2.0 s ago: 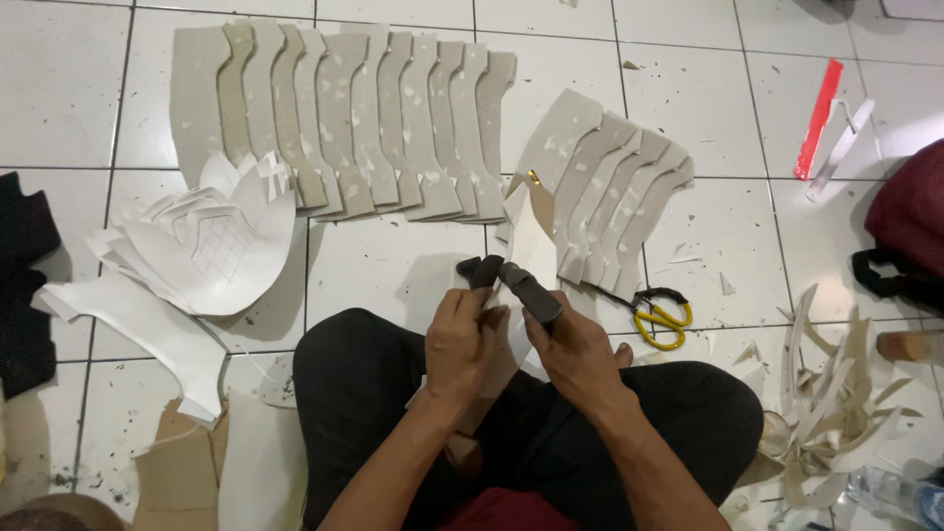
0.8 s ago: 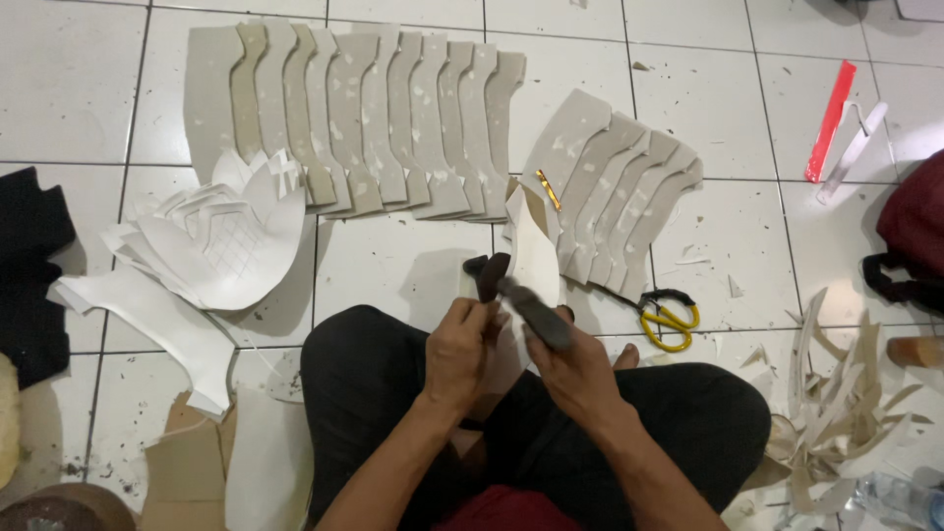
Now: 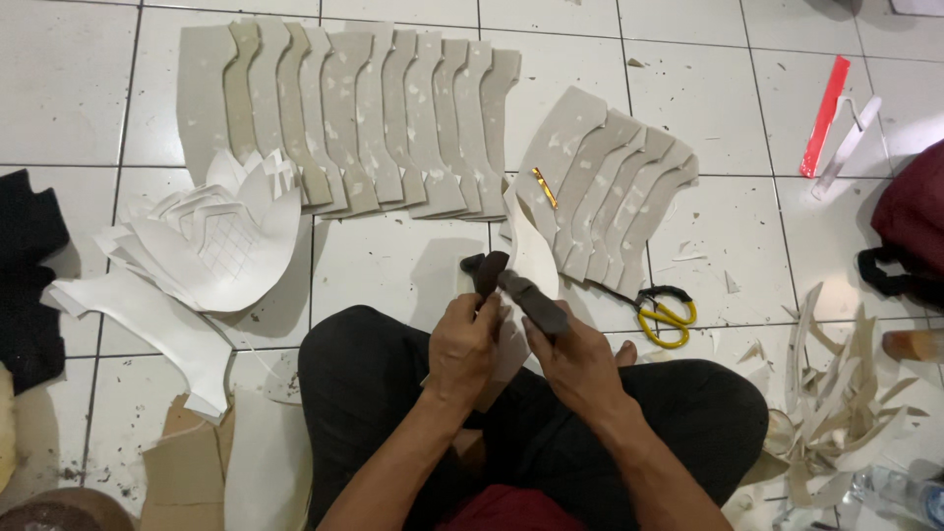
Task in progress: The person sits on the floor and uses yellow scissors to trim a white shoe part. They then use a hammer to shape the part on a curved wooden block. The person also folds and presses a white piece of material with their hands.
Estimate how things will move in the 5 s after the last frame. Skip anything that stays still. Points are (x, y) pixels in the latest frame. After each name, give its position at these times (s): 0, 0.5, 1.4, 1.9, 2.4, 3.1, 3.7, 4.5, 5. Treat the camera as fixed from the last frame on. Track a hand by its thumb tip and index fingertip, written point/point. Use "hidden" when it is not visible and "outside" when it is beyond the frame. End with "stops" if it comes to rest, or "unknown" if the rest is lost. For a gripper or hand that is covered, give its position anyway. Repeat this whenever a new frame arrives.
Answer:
left hand: (503, 307)/(493, 305) (491, 321)/(491, 314) (503, 308)/(495, 304) (500, 318)/(493, 313) (500, 320)/(493, 327) (506, 313)/(497, 309) (502, 322)/(495, 321) (513, 310)/(502, 297) (512, 313)/(500, 314)
right hand: (527, 327)/(540, 326) (522, 335)/(539, 334) (524, 307)/(541, 314) (525, 325)/(542, 319) (541, 339)/(546, 335) (528, 327)/(545, 337) (522, 326)/(539, 330) (534, 313)/(552, 323) (529, 326)/(542, 327)

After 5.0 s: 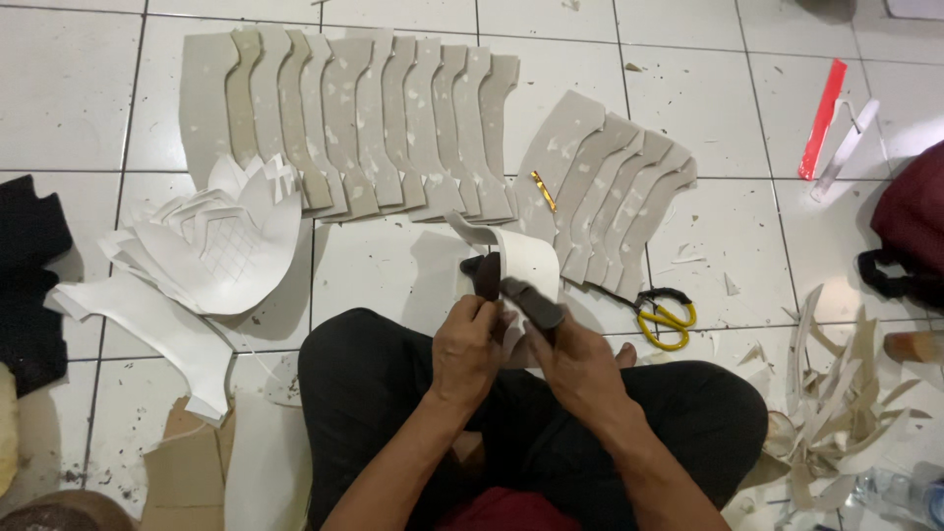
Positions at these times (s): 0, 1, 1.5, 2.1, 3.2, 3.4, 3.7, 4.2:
metal-headed hammer with wooden handle: (538, 310) (543, 318) (545, 320) (538, 334) (607, 314) (601, 318) stops
white shoe part with beige lining: (528, 270) (529, 271) (531, 271) (528, 277) (525, 296) (529, 310) (543, 345) (587, 336)
left hand: (510, 313)/(498, 314) (506, 323)/(490, 311) (506, 327)/(498, 316) (504, 326)/(493, 324) (492, 300)/(488, 284) (494, 309)/(491, 279) (496, 362)/(508, 339) (573, 417)/(565, 355)
right hand: (527, 326)/(540, 327) (533, 331)/(549, 340) (530, 332)/(547, 339) (535, 348)/(540, 353) (608, 299)/(585, 313) (594, 306)/(599, 323) (576, 328)/(606, 289) (575, 373)/(560, 348)

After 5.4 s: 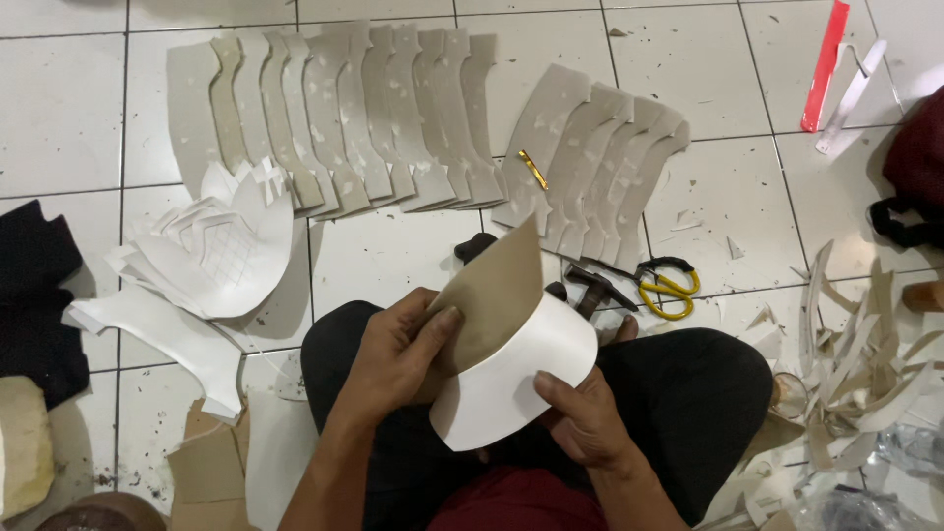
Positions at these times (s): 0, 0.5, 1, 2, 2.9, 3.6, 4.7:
left hand: (452, 316)/(442, 340) (458, 287)/(448, 302) (427, 295)/(428, 299) (469, 325)/(462, 281) (456, 293)/(468, 301) (476, 314)/(464, 281) (504, 360)/(495, 343)
right hand: (542, 376)/(540, 329) (531, 367)/(543, 318) (539, 355)/(547, 314) (544, 353)/(543, 312) (524, 363)/(524, 325) (511, 368)/(521, 321) (513, 370)/(522, 323)

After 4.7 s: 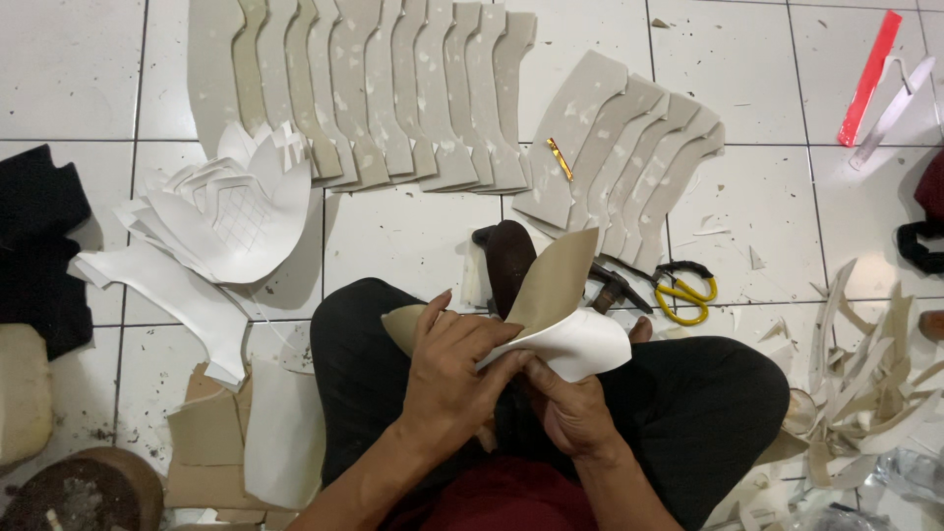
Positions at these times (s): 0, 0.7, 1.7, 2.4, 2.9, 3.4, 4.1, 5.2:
white shoe part with beige lining: (538, 324) (536, 324) (551, 321) (545, 329) (532, 343) (535, 344) (538, 356) (555, 359)
left hand: (529, 351)/(520, 332) (524, 343)/(512, 338) (536, 358)/(527, 330) (509, 340)/(514, 334) (528, 350)/(507, 359) (539, 356)/(530, 338) (540, 352)/(533, 359) (576, 352)/(540, 370)
right hand: (531, 361)/(542, 314) (530, 365)/(542, 316) (574, 347)/(597, 299) (575, 349)/(568, 320) (569, 355)/(574, 325) (566, 353)/(562, 336) (564, 370)/(565, 354) (586, 351)/(578, 349)

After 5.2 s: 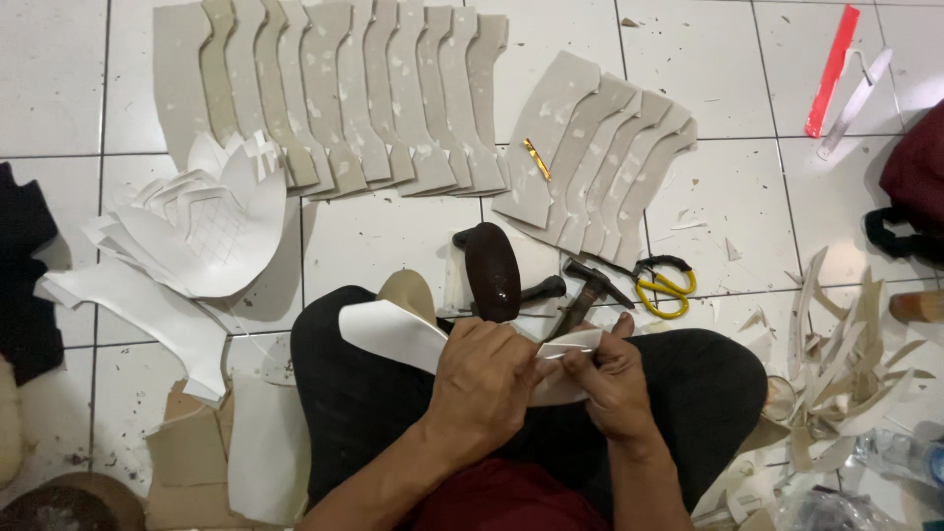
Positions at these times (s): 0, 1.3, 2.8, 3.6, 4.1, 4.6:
white shoe part with beige lining: (537, 360) (467, 349) (478, 338) (453, 325) stops
left hand: (555, 353)/(521, 372) (381, 325)/(388, 303) (458, 379)/(465, 377) (432, 359)/(441, 349) (437, 356)/(441, 345) (442, 358)/(444, 329)
right hand: (568, 351)/(561, 349) (577, 362)/(577, 335) (521, 375)/(501, 321) (487, 391)/(488, 362) (490, 379)/(486, 372) (485, 375)/(478, 361)

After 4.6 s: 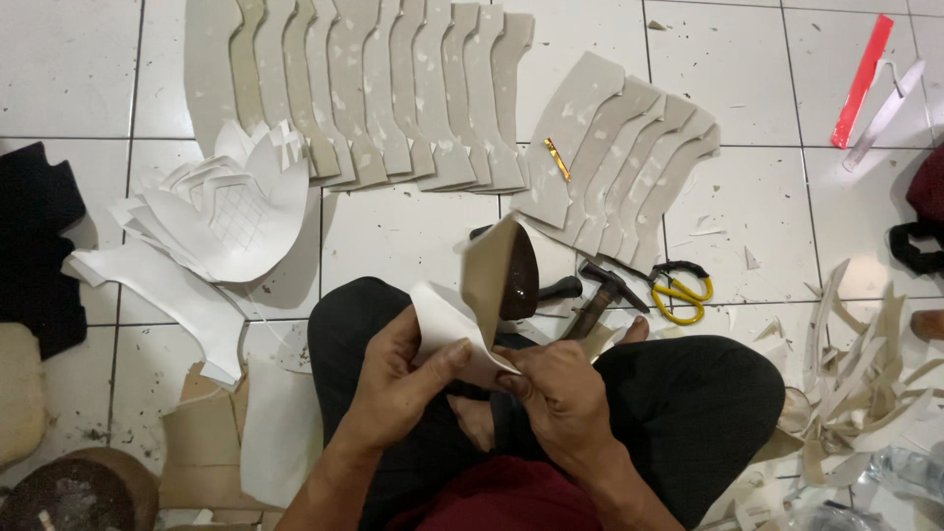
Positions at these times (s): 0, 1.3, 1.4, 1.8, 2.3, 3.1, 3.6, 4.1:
white shoe part with beige lining: (479, 327) (483, 328) (480, 327) (478, 333) (479, 352) (486, 341) (497, 322) (515, 311)
left hand: (464, 353)/(466, 324) (482, 353)/(485, 339) (484, 355)/(488, 344) (475, 341)/(489, 333) (473, 345)/(478, 339) (491, 345)/(497, 337) (496, 336)/(499, 315) (513, 340)/(478, 285)
right hand: (505, 372)/(499, 358) (499, 369)/(493, 361) (498, 367)/(495, 370) (495, 370)/(504, 387) (511, 375)/(499, 365) (532, 343)/(545, 291) (510, 359)/(534, 389) (528, 347)/(551, 385)

